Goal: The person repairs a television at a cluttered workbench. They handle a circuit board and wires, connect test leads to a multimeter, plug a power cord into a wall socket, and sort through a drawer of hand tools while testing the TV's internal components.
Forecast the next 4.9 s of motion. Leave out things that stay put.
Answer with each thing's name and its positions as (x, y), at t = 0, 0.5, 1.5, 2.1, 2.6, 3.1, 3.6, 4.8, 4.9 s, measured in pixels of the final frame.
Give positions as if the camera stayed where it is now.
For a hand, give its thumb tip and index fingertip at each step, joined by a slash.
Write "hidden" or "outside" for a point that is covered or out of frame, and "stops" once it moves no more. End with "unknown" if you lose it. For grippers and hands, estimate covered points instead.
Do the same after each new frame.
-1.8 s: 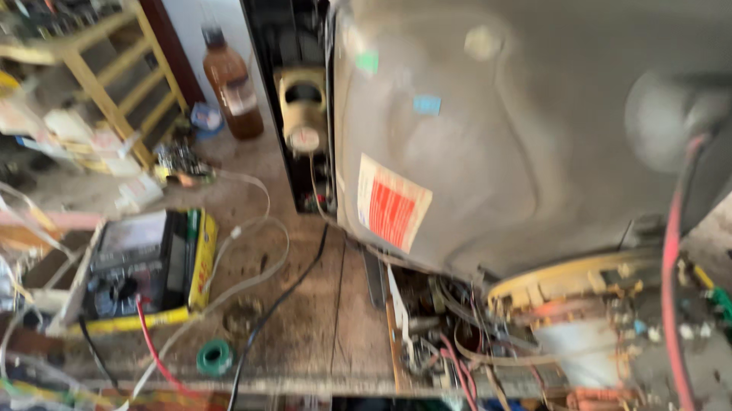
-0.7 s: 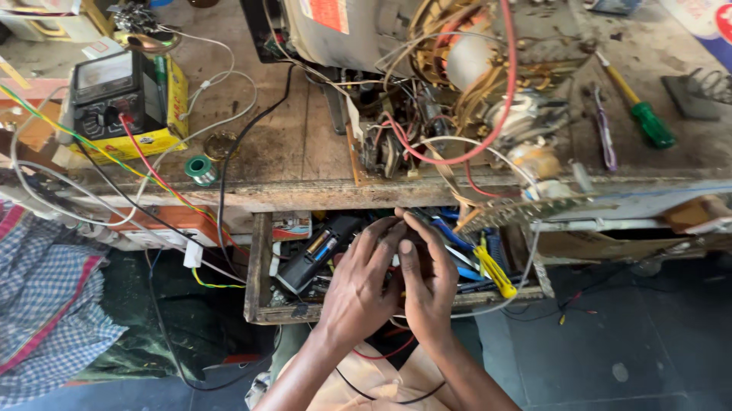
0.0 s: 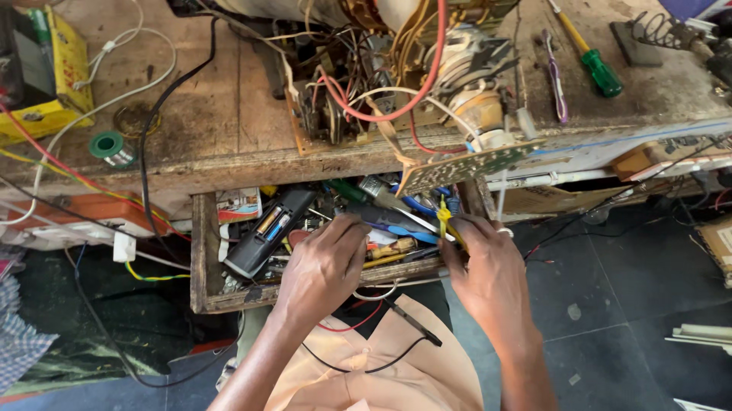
yellow-handled wire cutter: (447, 224) (412, 226) (389, 247) (383, 253) (378, 259) (389, 253) (359, 273) stops
left hand: (362, 242)/(365, 229) (351, 237)/(347, 230) (351, 240)/(350, 244) (354, 241)/(353, 243) (341, 246)/(341, 249) (336, 239)/(334, 244) (323, 227)/(327, 222) (340, 242)/(344, 231) (341, 243)/(342, 238)
right hand: (447, 241)/(452, 223) (404, 234)/(406, 216) (357, 245)/(354, 235) (362, 244)/(362, 238) (369, 249)/(368, 247) (371, 222)/(371, 227) (393, 221)/(406, 185) (384, 220)/(383, 202) (384, 221)/(384, 205)

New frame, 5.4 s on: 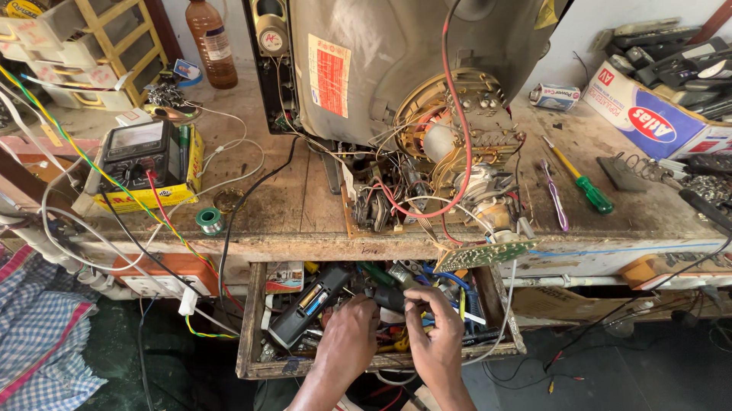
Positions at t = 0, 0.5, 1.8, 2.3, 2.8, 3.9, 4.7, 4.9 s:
left hand: (372, 320)/(372, 316) (371, 322)/(372, 319) (383, 320)/(380, 308) (384, 321)/(380, 309) (383, 322)/(379, 310) (385, 321)/(380, 304) (384, 318)/(383, 272) (384, 319)/(384, 270)
right hand: (408, 305)/(408, 293) (406, 306)/(405, 296) (408, 309)/(404, 299) (408, 309)/(404, 299) (407, 310)/(403, 300) (407, 310)/(404, 300) (391, 306)/(398, 277) (390, 306)/(398, 276)

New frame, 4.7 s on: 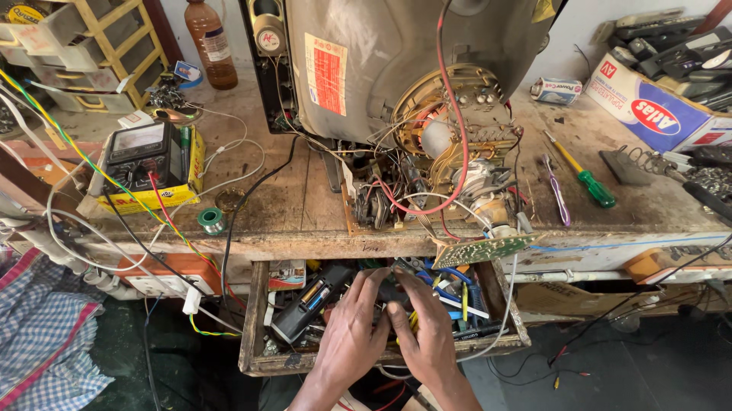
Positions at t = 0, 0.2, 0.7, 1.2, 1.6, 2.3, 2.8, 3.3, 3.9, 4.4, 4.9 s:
left hand: (385, 313)/(383, 268) (386, 314)/(384, 266) (385, 313)/(382, 267) (380, 311)/(379, 264) (383, 301)/(365, 253) (384, 310)/(370, 255) stops

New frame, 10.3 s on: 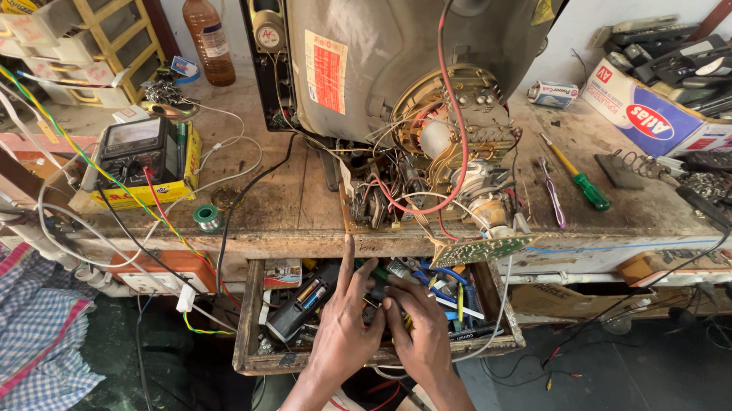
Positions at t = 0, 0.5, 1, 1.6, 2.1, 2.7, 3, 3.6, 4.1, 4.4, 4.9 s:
black power cord: (140, 354) (140, 354) (140, 354) (140, 354) (140, 354) outside (144, 373) stops
left hand: (380, 307)/(372, 260) (379, 305)/(368, 256) (372, 301)/(361, 258) (381, 306)/(368, 259) (372, 300)/(359, 261) (155, 277)/(145, 270) (110, 301)/(104, 303) (130, 306)/(123, 311) (140, 309)/(133, 315) stops
right hand: (389, 300)/(387, 289) (409, 288)/(409, 273) (480, 237)/(495, 230) (474, 248)/(483, 230) (467, 246)/(492, 235) (474, 253)/(485, 251) (471, 252)/(486, 238) (465, 253)/(485, 222) (466, 255)/(486, 229) (464, 255)/(477, 233) (467, 258)/(479, 232)

